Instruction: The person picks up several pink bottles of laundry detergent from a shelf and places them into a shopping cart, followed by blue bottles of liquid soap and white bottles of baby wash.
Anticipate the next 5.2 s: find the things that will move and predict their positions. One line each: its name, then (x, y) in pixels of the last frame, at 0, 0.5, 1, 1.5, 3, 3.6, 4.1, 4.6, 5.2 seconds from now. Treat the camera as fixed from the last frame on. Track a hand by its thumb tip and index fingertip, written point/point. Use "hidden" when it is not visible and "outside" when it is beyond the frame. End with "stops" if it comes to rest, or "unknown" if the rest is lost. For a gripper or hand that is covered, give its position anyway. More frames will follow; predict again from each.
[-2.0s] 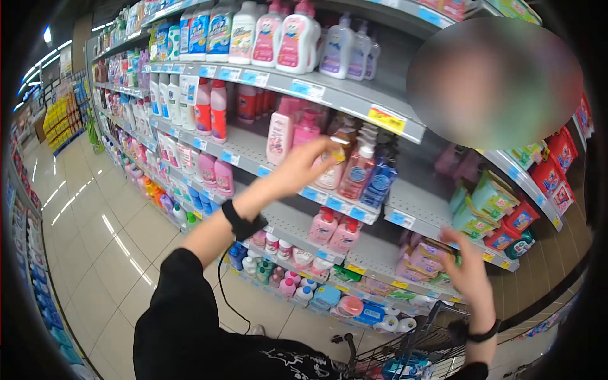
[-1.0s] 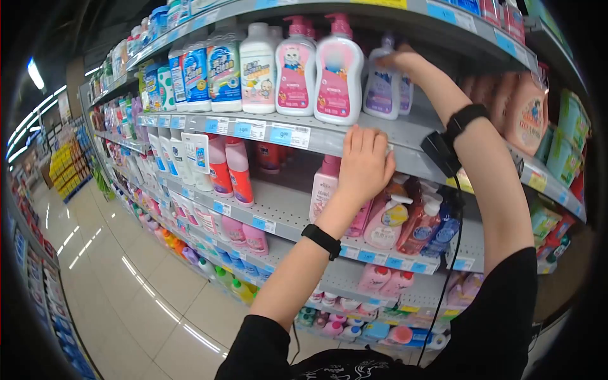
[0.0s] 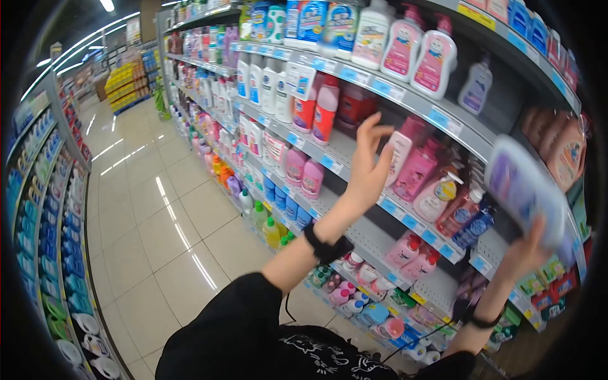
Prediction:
white and lavender pump bottle: (525, 190) (412, 343) hidden outside hidden hidden hidden hidden outside
white and lavender pump bottle: (476, 85) (476, 85) (476, 85) (476, 85) (476, 85) (477, 85) (477, 92) (497, 114) (494, 370)
left hand: (395, 151)/(383, 120) (382, 313)/(387, 298) (403, 315)/(404, 307) outside (495, 94)/(487, 92) (435, 100)/(442, 90) (140, 31)/(141, 31) (493, 100)/(491, 84) (435, 362)/(448, 353)
right hand: (533, 226)/(540, 219) (416, 351)/(440, 339) unknown

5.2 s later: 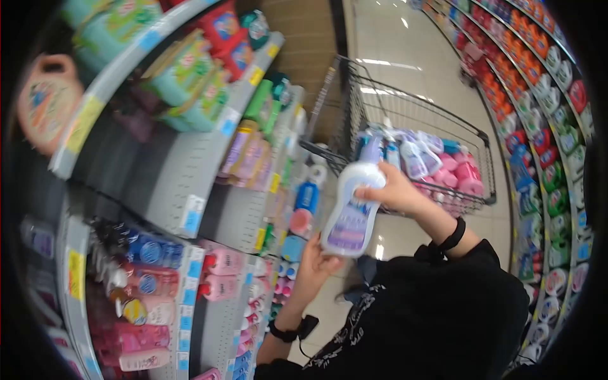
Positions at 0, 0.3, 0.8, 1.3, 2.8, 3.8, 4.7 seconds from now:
white and lavender pump bottle: (353, 204) (429, 124) (403, 157) (400, 165) stops
white and lavender pump bottle: (38, 237) (38, 237) (38, 237) (38, 237) (39, 240) (46, 244) (468, 155)
left hand: (335, 261)/(318, 233) (389, 196)/(383, 182) (412, 177)/(404, 174) (390, 182)/(383, 177) (68, 324)/(61, 313) (107, 343)/(62, 323) (443, 178)/(438, 166)
right hand: (357, 193)/(358, 171) (426, 126)/(430, 112) (402, 154)/(403, 150) (393, 147)/(388, 139) (26, 247)/(21, 229) unknown

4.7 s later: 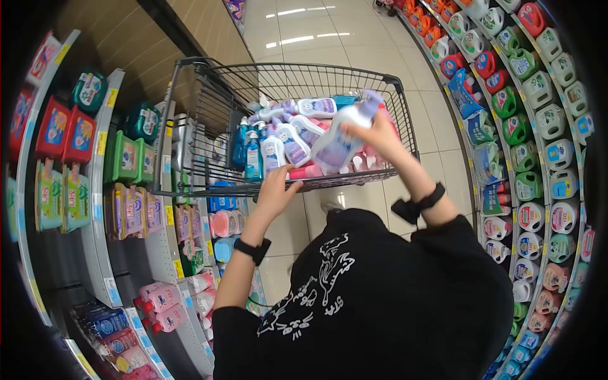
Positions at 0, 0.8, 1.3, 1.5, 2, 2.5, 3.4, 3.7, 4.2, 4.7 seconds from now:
white and lavender pump bottle: (344, 136) (355, 158) hidden hidden hidden hidden hidden hidden hidden (216, 373)
white and lavender pump bottle: hidden hidden hidden hidden hidden hidden hidden hidden (57, 315) (325, 121)
left hand: (301, 185)/(293, 170) (286, 200)/(275, 186) (138, 379)/(125, 375) unknown
right hand: (343, 130)/(350, 114) (353, 138)/(353, 133) (189, 173)/(176, 168) (77, 327)/(69, 326) unknown

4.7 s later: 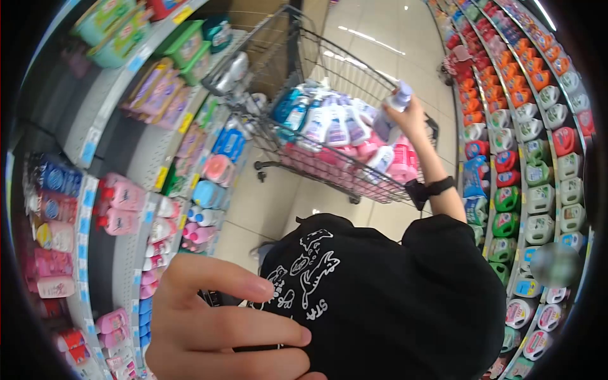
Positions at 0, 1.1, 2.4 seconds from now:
white and lavender pump bottle: (391, 112) (362, 137) hidden
left hand: outside (414, 346)/(403, 344) outside
right hand: (384, 106)/(392, 94) (387, 164)/(378, 153) outside

